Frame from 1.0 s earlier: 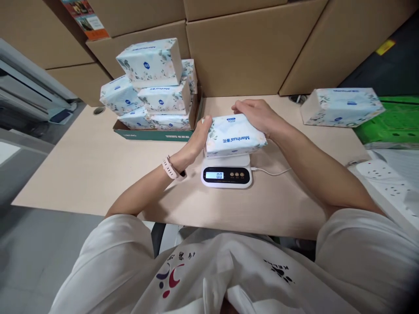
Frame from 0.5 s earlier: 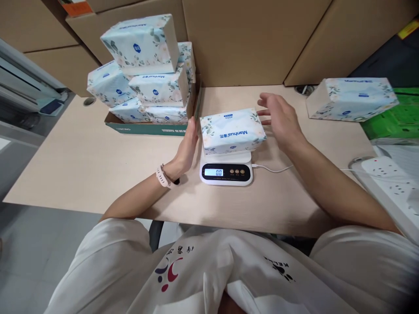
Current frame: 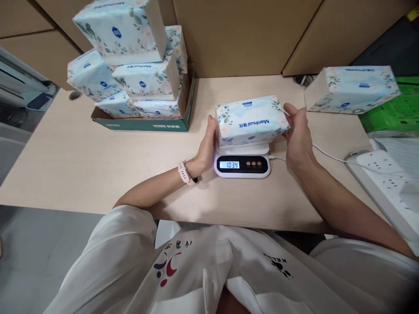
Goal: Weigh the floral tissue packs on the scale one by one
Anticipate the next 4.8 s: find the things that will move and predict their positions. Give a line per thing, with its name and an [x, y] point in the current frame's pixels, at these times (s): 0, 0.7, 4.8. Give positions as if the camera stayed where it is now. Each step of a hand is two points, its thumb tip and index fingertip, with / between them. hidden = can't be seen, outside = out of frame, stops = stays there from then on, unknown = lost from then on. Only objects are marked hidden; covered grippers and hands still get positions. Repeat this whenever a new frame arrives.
floral tissue pack: [251, 122] [126, 22] [126, 22]
right hand: [302, 105]/[279, 104] [308, 118]/[287, 107] unknown

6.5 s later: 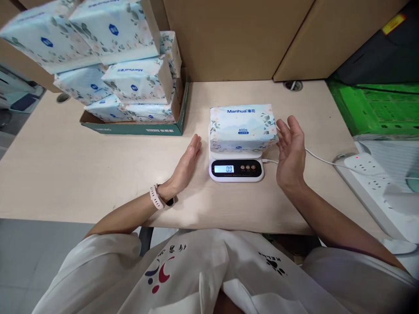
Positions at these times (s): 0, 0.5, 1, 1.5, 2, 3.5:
floral tissue pack: [242, 127] [242, 127] [242, 127] [242, 127] [242, 127] [128, 162]
left hand: [194, 142]/[199, 130] [192, 143]/[197, 131] [189, 142]/[197, 130] [191, 142]/[196, 130] [192, 143]/[197, 130] [101, 168]/[97, 163]
right hand: [296, 133]/[286, 114] [301, 135]/[287, 115] [304, 135]/[287, 115] [303, 136]/[287, 116] [299, 136]/[285, 117] [129, 188]/[144, 146]

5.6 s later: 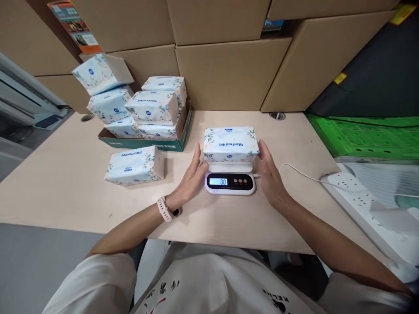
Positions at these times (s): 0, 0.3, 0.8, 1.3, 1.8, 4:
left hand: [208, 161]/[200, 139] [182, 152]/[186, 144] [181, 152]/[189, 145] stops
right hand: [257, 160]/[257, 139] [294, 160]/[290, 139] [314, 168]/[298, 141] [326, 171]/[304, 139] [327, 172]/[300, 140] unknown

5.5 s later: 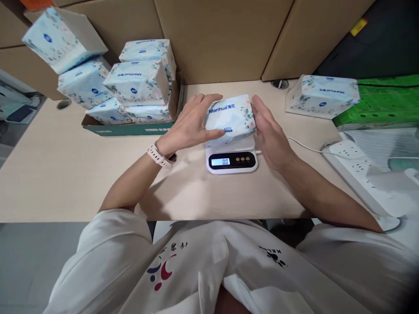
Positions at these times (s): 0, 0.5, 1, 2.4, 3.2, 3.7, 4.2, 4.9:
floral tissue pack: [230, 120] [235, 120] [233, 121] [233, 120] [233, 120] [232, 122] [279, 73] [287, 93]
left hand: [226, 128]/[221, 99] [202, 103]/[208, 97] [193, 103]/[206, 97] [182, 124]/[195, 118] [182, 124]/[195, 118] [188, 125]/[198, 116] [257, 84]/[252, 62] [270, 109]/[269, 79]
right hand: [253, 113]/[245, 97] [269, 119]/[255, 104] [275, 117]/[255, 107] [281, 119]/[259, 114] [298, 111]/[277, 100] [268, 126]/[255, 114] [298, 83]/[294, 74] [311, 88]/[309, 84]

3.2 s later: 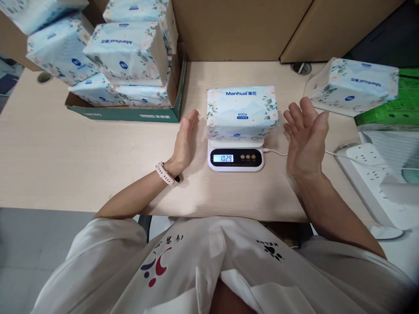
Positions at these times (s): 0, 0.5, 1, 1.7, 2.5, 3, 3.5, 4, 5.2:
floral tissue pack: [242, 113] [240, 115] [309, 54] [308, 81] [291, 78] stops
floral tissue pack: [127, 54] [127, 54] [127, 54] [127, 54] [127, 54] [163, 62] [215, 73] [240, 111] [241, 108]
left hand: [182, 113]/[197, 106] [188, 116]/[200, 103] [279, 67]/[275, 35] [285, 100]/[289, 61] [106, 81]/[119, 85] unknown
right hand: [325, 108]/[298, 90] [283, 123]/[268, 107] [331, 70]/[324, 56] [338, 77]/[336, 71] [176, 85]/[171, 90] unknown

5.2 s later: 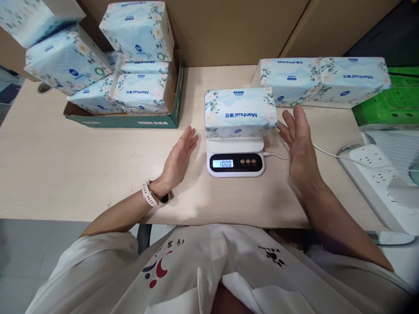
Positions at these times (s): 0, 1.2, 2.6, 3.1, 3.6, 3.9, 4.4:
floral tissue pack: [240, 112] [240, 112] [240, 112] [369, 5] [390, 40] outside outside
left hand: [182, 134]/[193, 124] [182, 136]/[193, 123] [174, 114]/[180, 93] [294, 32]/outside [369, 61]/[351, 34] [192, 23]/[195, 7] [106, 72]/[115, 96]
right hand: [298, 136]/[292, 102] [299, 141]/[294, 107] [292, 112]/[288, 88] [396, 23]/outside outside outside [152, 87]/[160, 91]

